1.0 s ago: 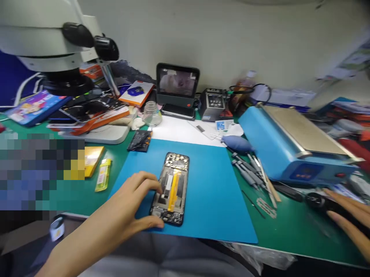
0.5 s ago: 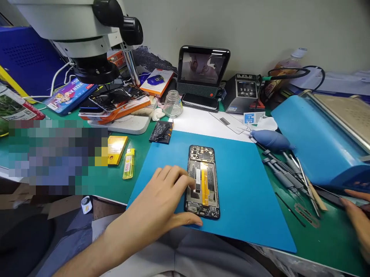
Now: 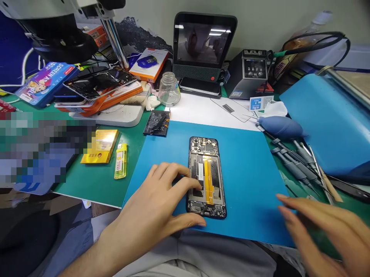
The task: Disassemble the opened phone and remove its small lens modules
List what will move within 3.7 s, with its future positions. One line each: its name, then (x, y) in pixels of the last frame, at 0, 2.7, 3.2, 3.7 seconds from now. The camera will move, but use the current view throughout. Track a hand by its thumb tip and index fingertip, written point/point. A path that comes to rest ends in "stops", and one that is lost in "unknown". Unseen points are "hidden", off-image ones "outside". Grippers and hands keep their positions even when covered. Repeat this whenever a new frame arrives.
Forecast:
left hand: (206, 219)/(199, 188) (199, 210)/(192, 197) stops

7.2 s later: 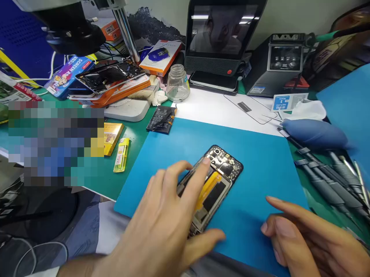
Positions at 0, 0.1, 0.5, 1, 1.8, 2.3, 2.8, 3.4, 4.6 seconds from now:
opened phone with orange flex cable: (208, 191) (216, 201) (219, 205) (217, 201) (217, 202) (218, 203) (219, 203) (219, 205) (219, 200)
left hand: (205, 223)/(211, 163) (218, 250)/(221, 175) (214, 221)/(215, 192) (204, 204)/(217, 194) (201, 204)/(216, 194) (200, 203)/(217, 194) (200, 202)/(217, 194) (201, 203)/(217, 195) (201, 197)/(216, 192)

